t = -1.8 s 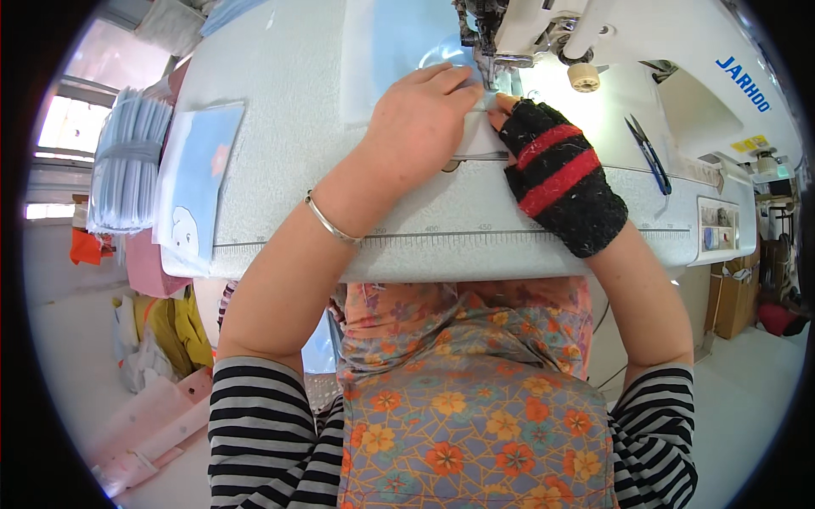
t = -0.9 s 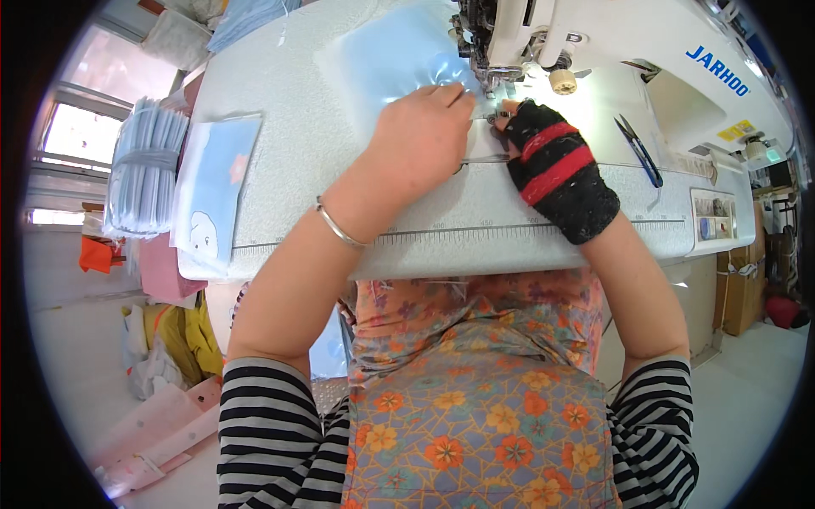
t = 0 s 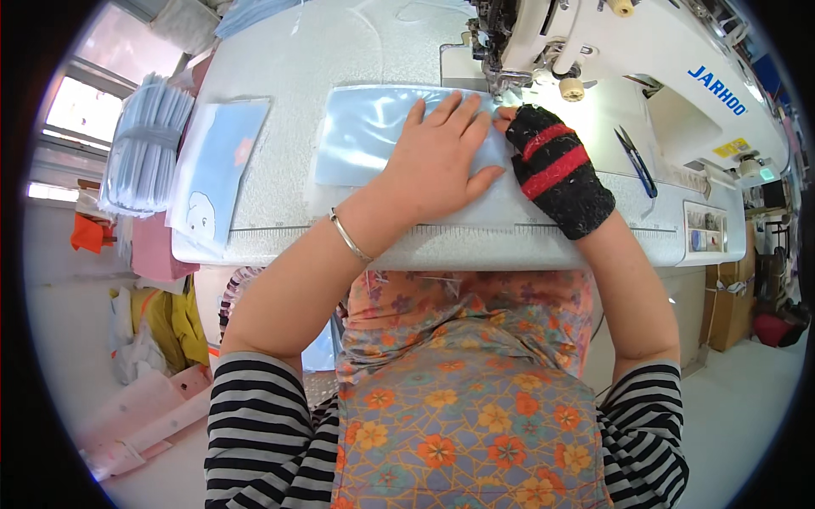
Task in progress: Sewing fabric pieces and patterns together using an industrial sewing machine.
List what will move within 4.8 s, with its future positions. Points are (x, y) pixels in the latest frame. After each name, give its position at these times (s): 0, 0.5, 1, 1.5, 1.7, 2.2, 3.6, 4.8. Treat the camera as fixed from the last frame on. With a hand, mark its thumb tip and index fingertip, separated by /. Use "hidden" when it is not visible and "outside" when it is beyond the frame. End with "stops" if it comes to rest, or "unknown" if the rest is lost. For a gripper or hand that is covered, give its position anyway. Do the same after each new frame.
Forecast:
light blue rabbit-print pouch: (407, 140) (409, 135) (408, 104) (401, 106) (403, 117) (424, 146) (437, 105) (433, 51)
left hand: (490, 165)/(483, 114) (484, 147)/(487, 112) (461, 128)/(480, 108) (461, 130)/(477, 106) (463, 134)/(478, 106) (479, 157)/(476, 119) (467, 166)/(484, 143) (452, 116)/(472, 98)
right hand: (522, 151)/(497, 125) (524, 158)/(497, 129) (504, 160)/(495, 129) (500, 163)/(495, 124) (502, 158)/(494, 122) (511, 152)/(497, 129) (524, 176)/(505, 152) (516, 151)/(499, 125)

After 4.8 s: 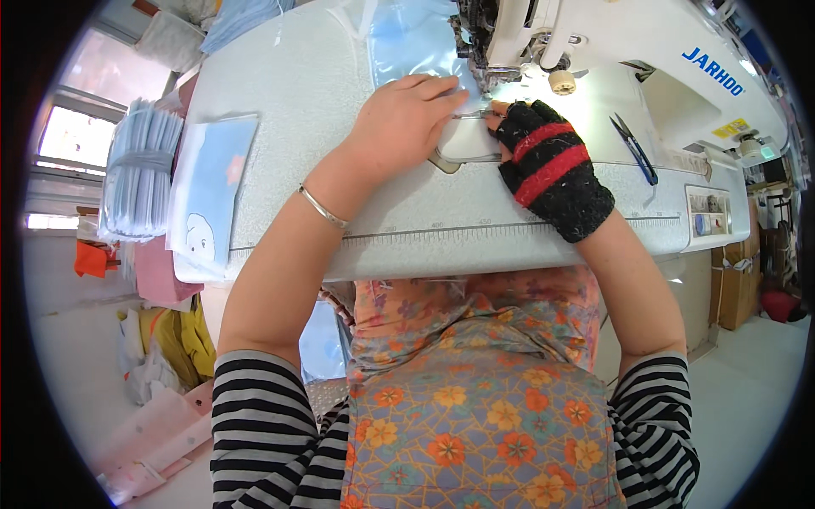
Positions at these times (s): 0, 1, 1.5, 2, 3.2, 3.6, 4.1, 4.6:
light blue rabbit-print pouch: (420, 51) (406, 140) (403, 127) (398, 87) (368, 33) (345, 17) outside (233, 206)
left hand: (444, 116)/(463, 96) (491, 164)/(481, 113) (493, 154)/(479, 105) (467, 136)/(478, 114) (392, 41)/(398, 33) outside outside (201, 205)/(212, 178)
right hand: (512, 146)/(493, 122) (511, 158)/(495, 118) (516, 156)/(498, 115) (513, 159)/(496, 120) (541, 143)/(540, 141) (575, 109)/(566, 91) (606, 87)/(602, 77) (642, 154)/(637, 132)

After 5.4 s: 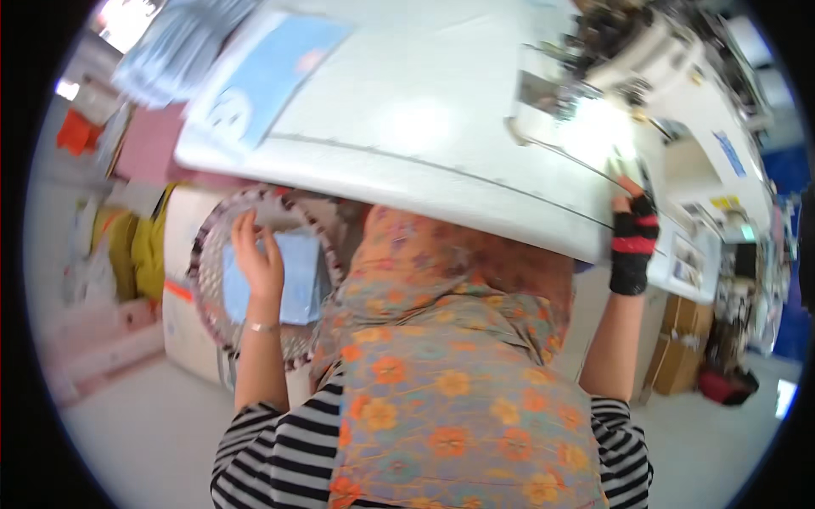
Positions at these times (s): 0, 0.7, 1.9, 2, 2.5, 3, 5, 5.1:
blue cartoon panel with clear plastic layer: (270, 83) (270, 83) (270, 83) (268, 59) (260, 56) (262, 55) (476, 173) (474, 172)
left hand: (269, 235)/(253, 218) (597, 188)/(600, 181) (327, 89)/(317, 63) (287, 85)/(276, 68) (274, 60)/(265, 72) (269, 65)/(255, 72) (516, 144)/(535, 123) (517, 145)/(536, 124)
right hand: (624, 196)/(625, 178) (685, 201)/(687, 182) (674, 223)/(672, 210) (641, 224)/(636, 211) (616, 207)/(613, 193) (618, 208)/(614, 196) (531, 177)/(525, 164) (530, 177)/(525, 164)

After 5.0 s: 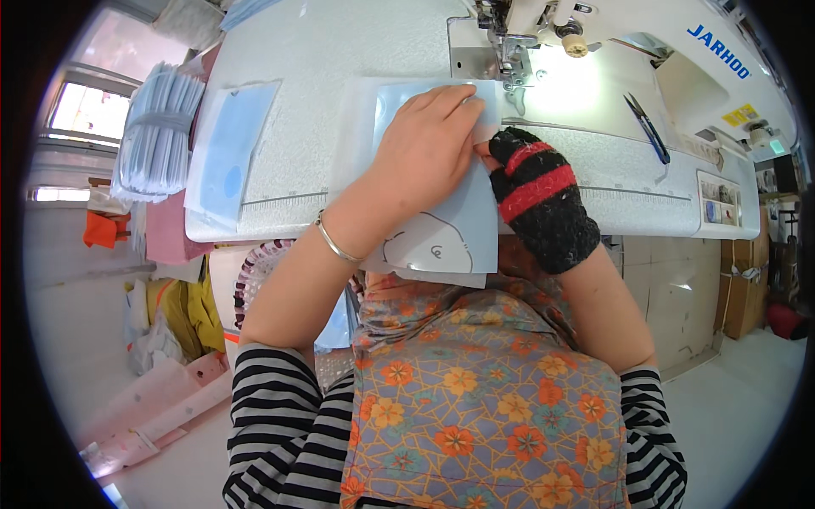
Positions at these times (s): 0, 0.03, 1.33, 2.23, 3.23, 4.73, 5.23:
blue cartoon panel with clear plastic layer: (433, 181) (431, 181) (456, 156) (451, 148) (444, 83) (408, 104) (413, 111)
left hand: (463, 137)/(473, 108) (464, 137)/(475, 108) (499, 113)/(505, 85) (422, 76)/(428, 63) (488, 156)/(498, 136) (479, 108)/(485, 80) (488, 121)/(492, 89)
right hand: (492, 164)/(481, 153) (491, 165)/(481, 154) (540, 113)/(525, 89) (535, 143)/(504, 123) (537, 139)/(508, 113) (524, 118)/(503, 99) (521, 128)/(507, 102)

